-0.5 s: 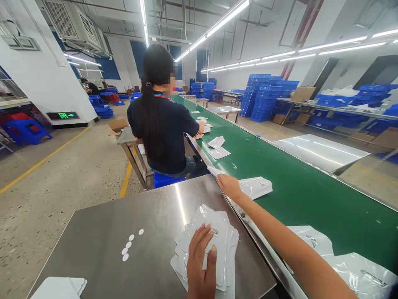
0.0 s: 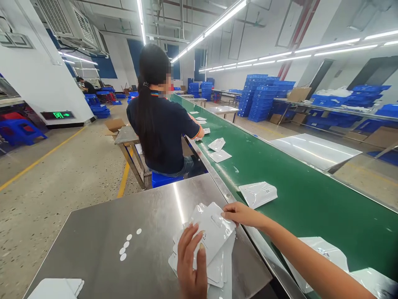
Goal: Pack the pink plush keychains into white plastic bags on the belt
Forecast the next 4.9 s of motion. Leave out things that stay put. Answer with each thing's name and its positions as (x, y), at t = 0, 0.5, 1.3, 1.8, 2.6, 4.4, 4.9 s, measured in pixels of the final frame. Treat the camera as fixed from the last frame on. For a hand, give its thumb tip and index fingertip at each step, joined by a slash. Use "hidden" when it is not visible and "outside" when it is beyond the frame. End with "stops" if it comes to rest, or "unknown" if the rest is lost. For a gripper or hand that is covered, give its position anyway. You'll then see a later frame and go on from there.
white plastic bag: (211, 231) (211, 221) stops
white plastic bag: (220, 155) (220, 155) (239, 170) (242, 194) hidden hidden hidden
left hand: (201, 249)/(202, 234) (206, 244)/(209, 233) (208, 241)/(209, 230) unknown
right hand: (222, 215)/(224, 224) (216, 162)/(221, 159) (225, 175)/(226, 173) (227, 174)/(222, 174) (210, 212)/(206, 209) (225, 190)/(222, 195) (226, 189)/(222, 194)

